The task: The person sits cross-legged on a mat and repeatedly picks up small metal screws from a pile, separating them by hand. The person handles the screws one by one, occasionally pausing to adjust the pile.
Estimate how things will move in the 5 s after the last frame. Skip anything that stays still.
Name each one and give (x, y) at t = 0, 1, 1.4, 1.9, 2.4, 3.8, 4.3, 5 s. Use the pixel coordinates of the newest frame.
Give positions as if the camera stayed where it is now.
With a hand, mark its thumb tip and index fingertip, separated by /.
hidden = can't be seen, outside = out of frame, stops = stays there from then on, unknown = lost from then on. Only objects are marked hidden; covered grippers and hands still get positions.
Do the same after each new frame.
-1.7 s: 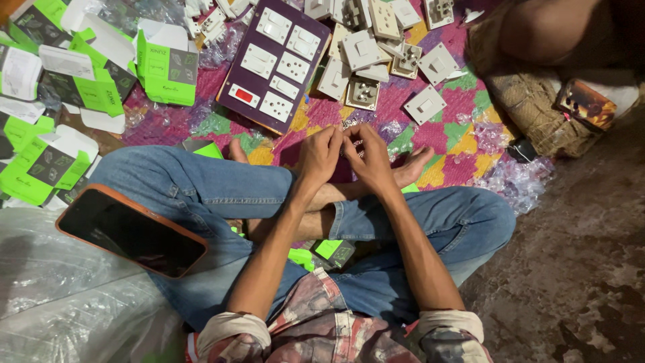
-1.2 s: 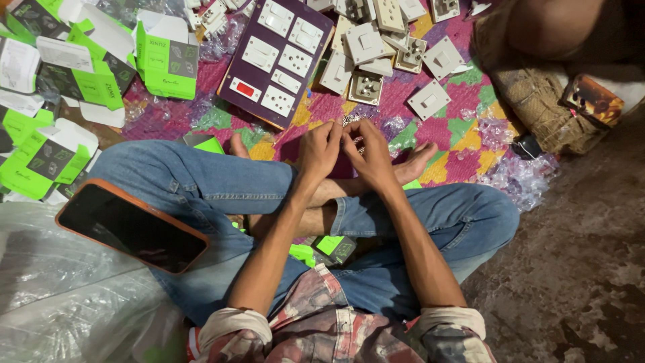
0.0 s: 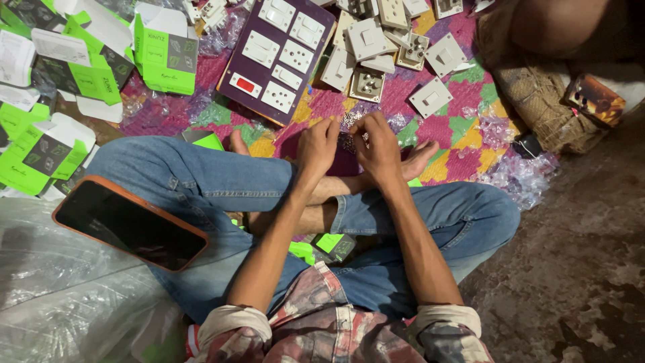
left hand: (338, 118)/(334, 132) (325, 115)/(322, 123) (335, 120)/(329, 126) (348, 138)/(350, 123) (350, 129)/(350, 126) (348, 129)/(347, 127) (348, 129)/(347, 128) (344, 123)/(343, 132)
right hand: (356, 136)/(357, 130) (338, 146)/(338, 138) (338, 143)/(345, 137) (360, 127)/(357, 127) (361, 134)/(359, 134) (357, 131)/(356, 129) (355, 133)/(356, 127) (350, 135)/(352, 128)

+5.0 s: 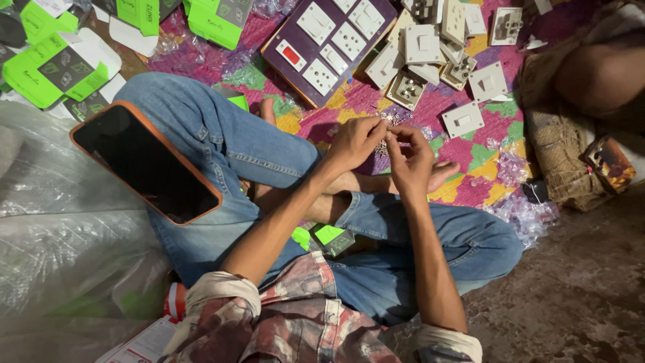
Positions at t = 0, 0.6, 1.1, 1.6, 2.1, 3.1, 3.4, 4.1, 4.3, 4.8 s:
left hand: (386, 123)/(381, 132) (384, 123)/(377, 130) (385, 120)/(379, 130) (385, 123)/(378, 127) (377, 110)/(367, 111) (375, 108)/(367, 117) (374, 109)/(366, 117) (390, 129)/(389, 123) stops
right hand: (389, 136)/(392, 130) (386, 137)/(389, 132) (388, 135)/(390, 131) (388, 134)/(390, 131) (386, 140)/(392, 140) (403, 124)/(407, 122) (407, 119)/(415, 120) (397, 128)/(394, 126) (395, 129)/(390, 129) (392, 132)/(391, 128)

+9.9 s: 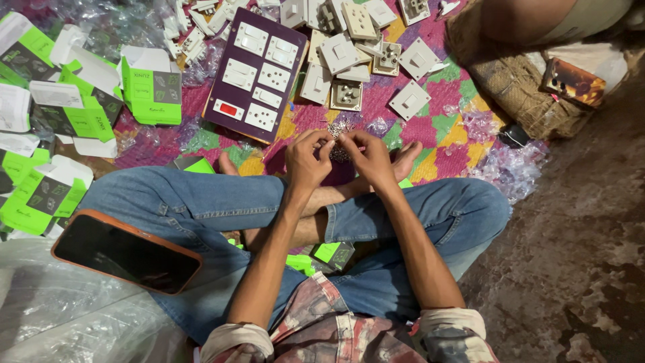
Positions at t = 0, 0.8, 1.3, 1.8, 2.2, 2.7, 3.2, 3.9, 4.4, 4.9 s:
left hand: (331, 142)/(330, 138) (331, 141)/(329, 139) (327, 134)/(322, 142) (326, 133)/(326, 139) (326, 132)/(323, 140) (327, 132)/(326, 142) (328, 133)/(325, 140) (306, 123)/(309, 130) (305, 123)/(308, 133) (306, 124)/(309, 136)
right hand: (342, 139)/(342, 139) (338, 143)/(340, 137) (333, 145)/(334, 139) (332, 145)/(333, 140) (333, 144)/(335, 140) (332, 146)/(335, 141) (333, 143)/(336, 139) (361, 127)/(364, 119) (349, 162)/(350, 145) (344, 164)/(347, 148)

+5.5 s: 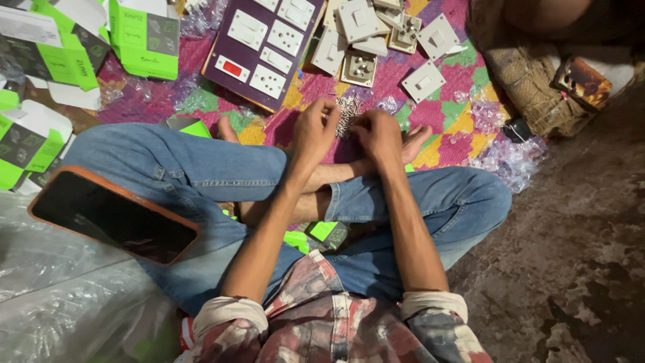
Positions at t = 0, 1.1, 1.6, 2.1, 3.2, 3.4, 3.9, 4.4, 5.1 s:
right hand: (353, 128)/(357, 123) (350, 114)/(350, 113) (352, 111)/(345, 114) (349, 115)/(350, 107) (343, 114)/(342, 111) (342, 115)/(341, 111) (340, 114)/(341, 111) (342, 117)/(342, 112) (349, 113)/(349, 108)

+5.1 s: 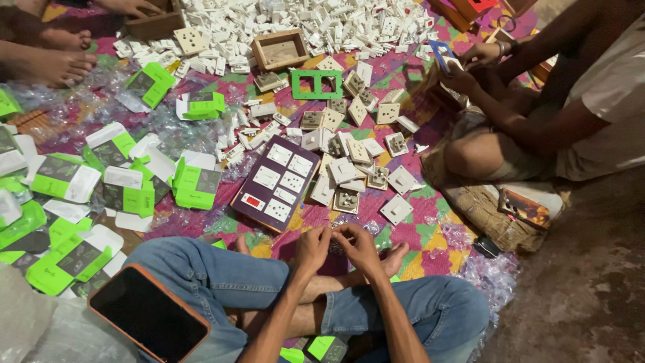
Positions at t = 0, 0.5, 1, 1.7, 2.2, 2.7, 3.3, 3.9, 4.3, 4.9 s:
left hand: (329, 226)/(329, 233) (328, 223)/(329, 232) (305, 203)/(311, 218) (309, 215)/(314, 230) (310, 216)/(315, 229) (312, 218)/(314, 227) (325, 229)/(317, 227) (327, 234)/(326, 230) stops
right hand: (335, 234)/(335, 231) (334, 232)/(336, 229) (348, 216)/(353, 213) (339, 231)/(342, 227) (338, 234)/(344, 230) (339, 228)/(345, 226) (344, 229)/(344, 226) (341, 233)/(340, 234) (336, 235)/(336, 232) (336, 235)/(336, 230)

